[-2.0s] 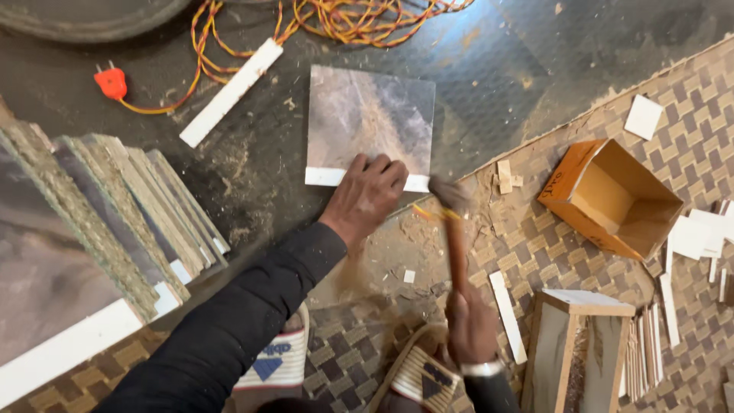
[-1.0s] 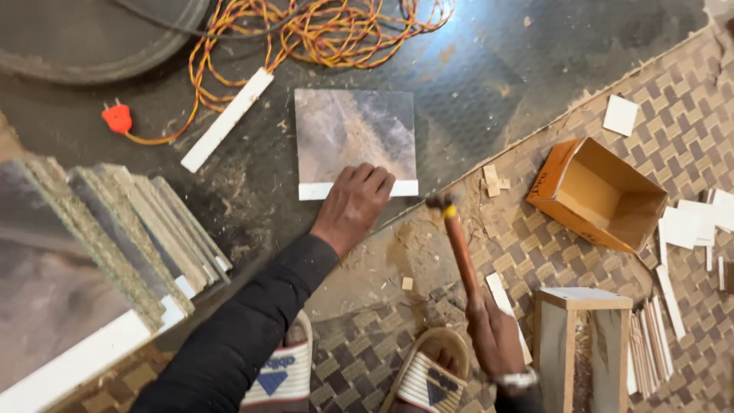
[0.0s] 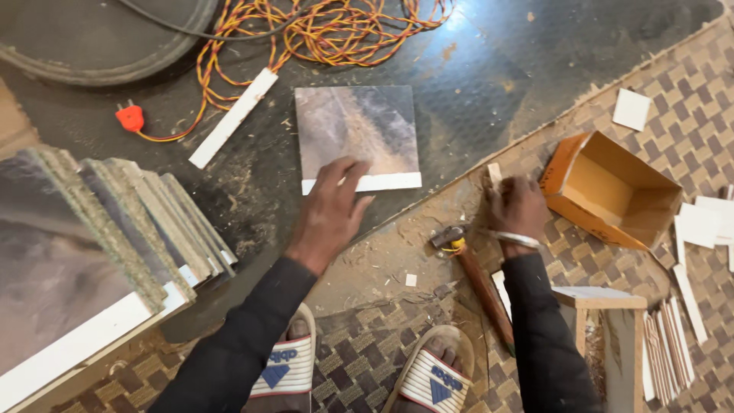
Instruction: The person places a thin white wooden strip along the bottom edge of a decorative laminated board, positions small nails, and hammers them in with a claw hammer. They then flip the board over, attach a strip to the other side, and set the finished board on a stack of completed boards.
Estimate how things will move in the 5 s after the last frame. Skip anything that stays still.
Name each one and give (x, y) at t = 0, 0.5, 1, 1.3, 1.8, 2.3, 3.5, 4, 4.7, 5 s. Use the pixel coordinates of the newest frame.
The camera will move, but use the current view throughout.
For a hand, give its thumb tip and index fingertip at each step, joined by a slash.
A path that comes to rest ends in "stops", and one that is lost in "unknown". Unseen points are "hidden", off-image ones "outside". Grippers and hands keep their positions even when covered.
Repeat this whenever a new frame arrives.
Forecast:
small white wood offcut: (495, 177) (344, 230) (305, 201) (309, 193) (307, 212) (302, 212) (327, 194) hidden hidden hidden
left hand: (371, 201)/(365, 162) (329, 238)/(329, 220) (289, 202)/(288, 194) (296, 191)/(292, 183) (294, 229)/(291, 223) (287, 221)/(282, 226) (316, 189)/(307, 161) (315, 186)/(306, 159) (313, 186)/(312, 161) (318, 187)/(316, 165)
right hand: (488, 178)/(505, 173) (354, 242)/(353, 219) (344, 191)/(339, 171) (345, 191)/(342, 171) (345, 191)/(342, 170) (348, 190)/(345, 170) (345, 199)/(335, 169) (334, 189)/(337, 167) (339, 187)/(344, 168) (341, 186)/(348, 165)

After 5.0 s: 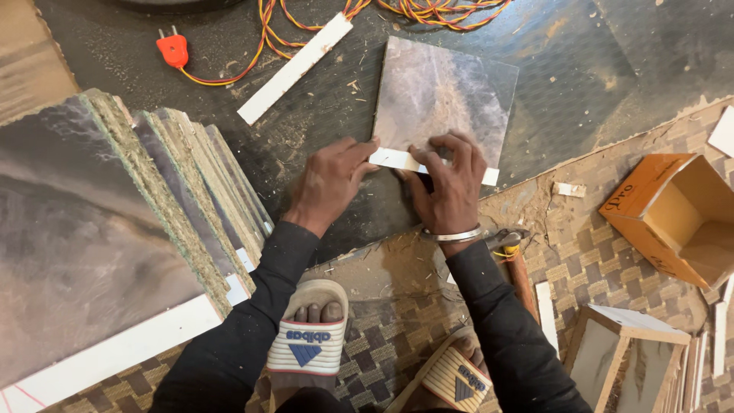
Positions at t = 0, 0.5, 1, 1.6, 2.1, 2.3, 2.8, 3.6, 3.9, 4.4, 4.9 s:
wooden-handled hammer: (522, 282) (522, 282) (522, 282) (522, 282) (513, 268) (467, 241) (438, 223) (448, 213) (443, 214) (467, 204) (475, 226)
left hand: (375, 167)/(378, 142) (384, 168)/(386, 147) (384, 168)/(389, 147) (386, 163)/(391, 146) (388, 163)/(391, 142) (386, 162)/(391, 140) (383, 162)/(392, 139) (390, 162)/(395, 145) (389, 158)/(394, 140) (384, 156)/(394, 138) (389, 161)/(392, 140)
right hand: (403, 171)/(416, 150) (412, 172)/(424, 148) (413, 172)/(424, 150) (498, 291)/(538, 270) (507, 330)/(503, 301) (472, 293)/(456, 280) (452, 270)/(458, 270) (467, 257)/(475, 263) (467, 260)/(477, 265) (485, 253)/(494, 261) (487, 265)/(489, 271)

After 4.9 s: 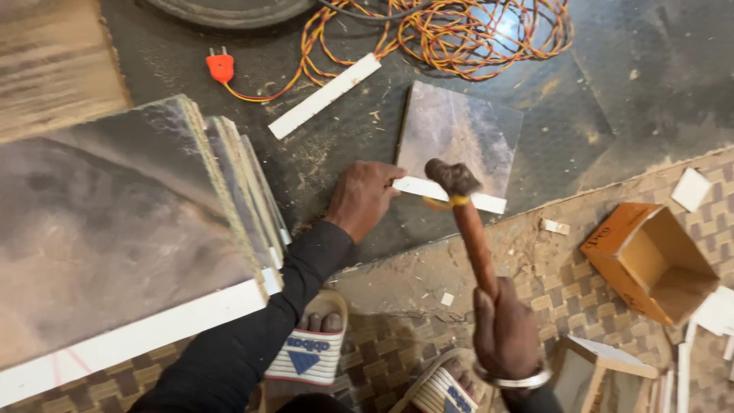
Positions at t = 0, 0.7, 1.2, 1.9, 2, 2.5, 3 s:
square marble-patterned board with white strip: (459, 146) (458, 146) (459, 148) (482, 174) (484, 177) (551, 213) (157, 244)
wooden-handled hammer: (477, 250) (463, 238) (485, 340) (513, 356) (513, 356) (513, 356) hidden
left hand: (399, 187)/(404, 168) (399, 187)/(403, 169) (401, 194)/(402, 169) (429, 194)/(424, 179) (432, 198)/(426, 184) (449, 273)/(433, 212) outside
right hand: (482, 289)/(482, 295) (470, 280)/(477, 288) (495, 366)/(481, 369) (528, 252)/(555, 218) (519, 238)/(552, 195) (599, 261)/(653, 200) (320, 234)/(283, 60)

